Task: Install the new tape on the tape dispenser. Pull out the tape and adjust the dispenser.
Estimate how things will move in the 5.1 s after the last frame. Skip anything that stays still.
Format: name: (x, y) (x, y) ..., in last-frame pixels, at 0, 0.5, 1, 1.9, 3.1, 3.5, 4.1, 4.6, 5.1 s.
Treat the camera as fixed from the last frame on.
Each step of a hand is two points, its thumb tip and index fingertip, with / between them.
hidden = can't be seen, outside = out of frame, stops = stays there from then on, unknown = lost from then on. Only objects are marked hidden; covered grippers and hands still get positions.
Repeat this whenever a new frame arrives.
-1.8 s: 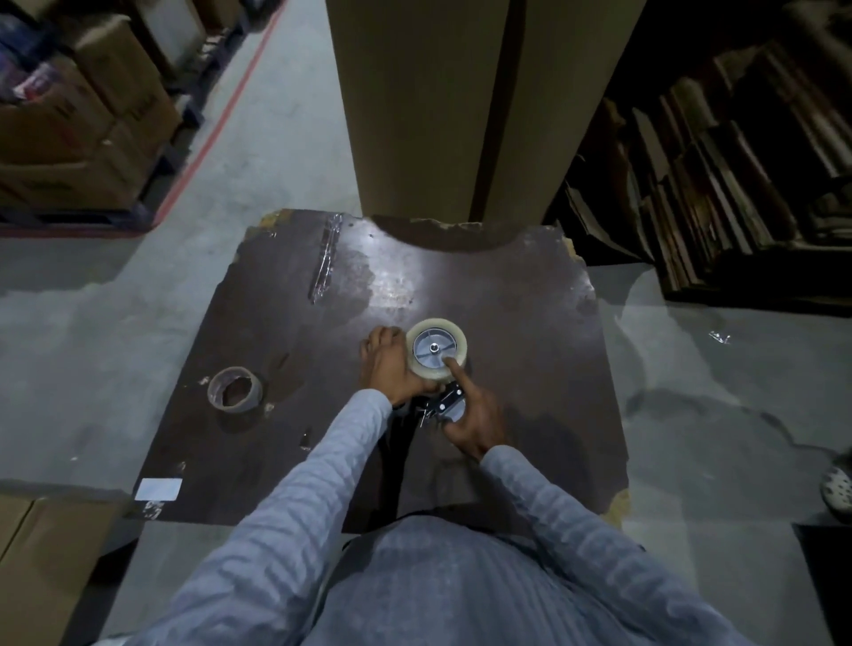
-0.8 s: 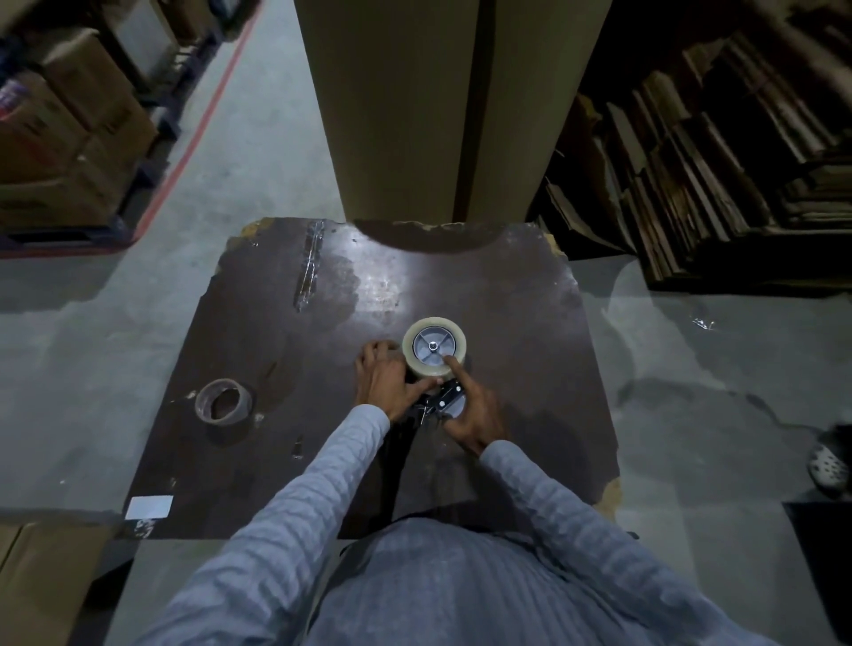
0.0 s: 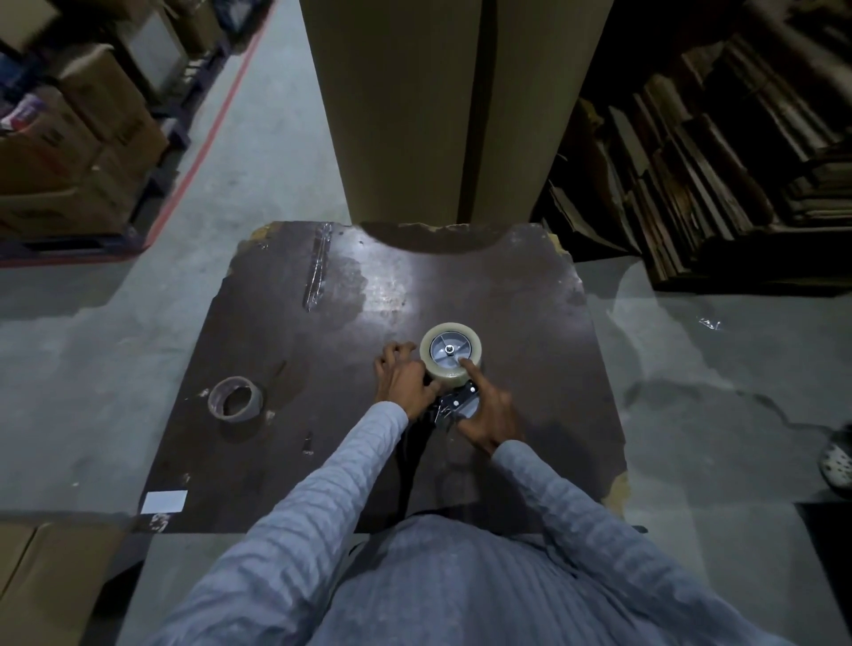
tape dispenser with clear tape roll: (453, 381) (450, 386) (459, 379) (445, 383) (444, 390) (439, 402) (441, 390) (449, 391) (455, 383)
left hand: (440, 381)/(428, 380) (434, 382)/(424, 385) (442, 383)/(437, 386) (433, 386)/(423, 380) (422, 406)/(411, 414) (403, 391)/(398, 389) (412, 369)/(407, 368) (422, 364)/(417, 363) (435, 346)/(429, 344)
right hand: (453, 414)/(461, 357) (450, 418)/(461, 360) (453, 412)/(471, 354) (439, 420)/(464, 352) (445, 418)/(466, 398) (443, 411)/(453, 425) (445, 393)/(445, 416) (448, 378)/(451, 407) (463, 375)/(466, 377)

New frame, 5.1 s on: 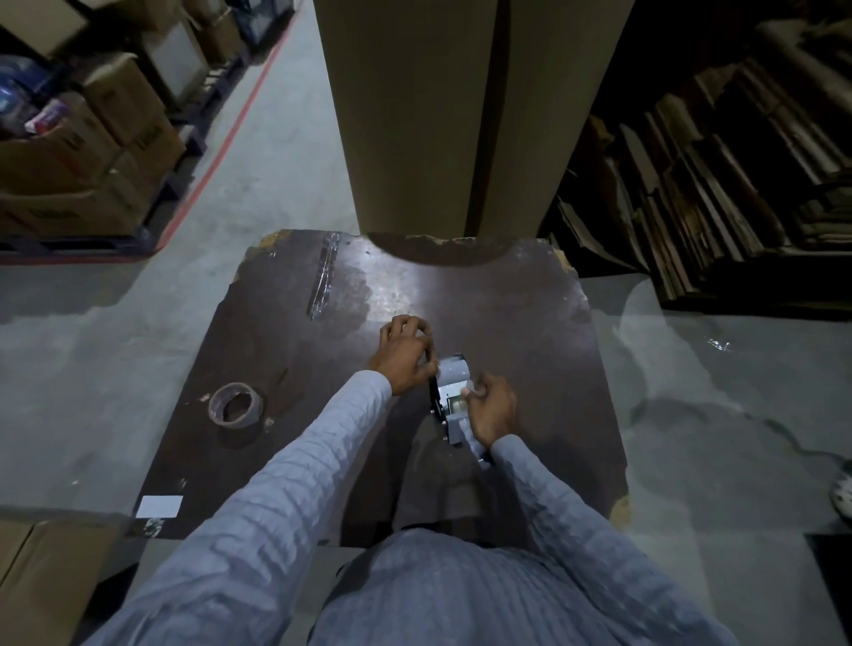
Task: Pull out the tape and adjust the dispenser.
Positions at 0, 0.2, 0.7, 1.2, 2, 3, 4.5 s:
tape dispenser with clear tape roll: (454, 398) (456, 405) (445, 413) (431, 406) (441, 407) (425, 339) (455, 466)
left hand: (435, 361)/(430, 358) (430, 362)/(425, 362) (435, 425)/(455, 450) (437, 432)/(433, 437) (451, 455)/(453, 450) (436, 384)/(434, 393) (440, 531)/(450, 532)
right hand: (463, 391)/(466, 393) (461, 396)/(466, 401) (460, 409)/(467, 411) (478, 411)/(490, 407) (499, 477)/(496, 481) (487, 383)/(478, 385) (499, 438)/(493, 441)

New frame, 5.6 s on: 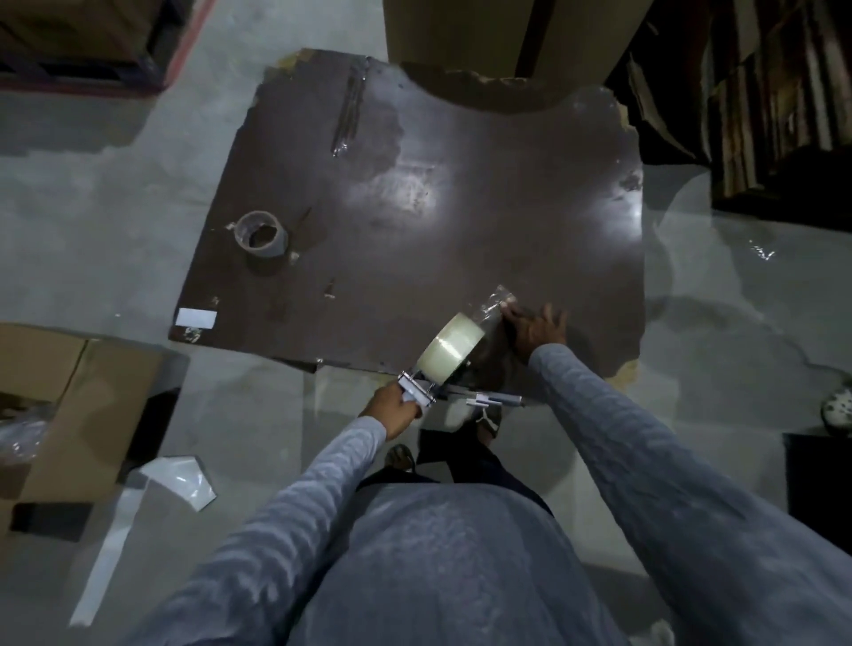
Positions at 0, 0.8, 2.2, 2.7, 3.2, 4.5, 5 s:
tape dispenser with clear tape roll: (441, 361) (415, 443) (359, 439) (334, 388) (348, 288) (428, 119) (415, 140)
left hand: (417, 409)/(415, 399) (371, 479)/(364, 465) (333, 485)/(321, 476) (332, 439)/(316, 428) (360, 345)/(343, 341) (434, 181)/(419, 185) (421, 190)/(404, 194)
right hand: (516, 331)/(503, 304) (459, 388)/(455, 347) (450, 375)/(457, 346) (383, 354)/(373, 344) (396, 313)/(408, 248) (461, 144)/(490, 81) (449, 165)/(473, 117)

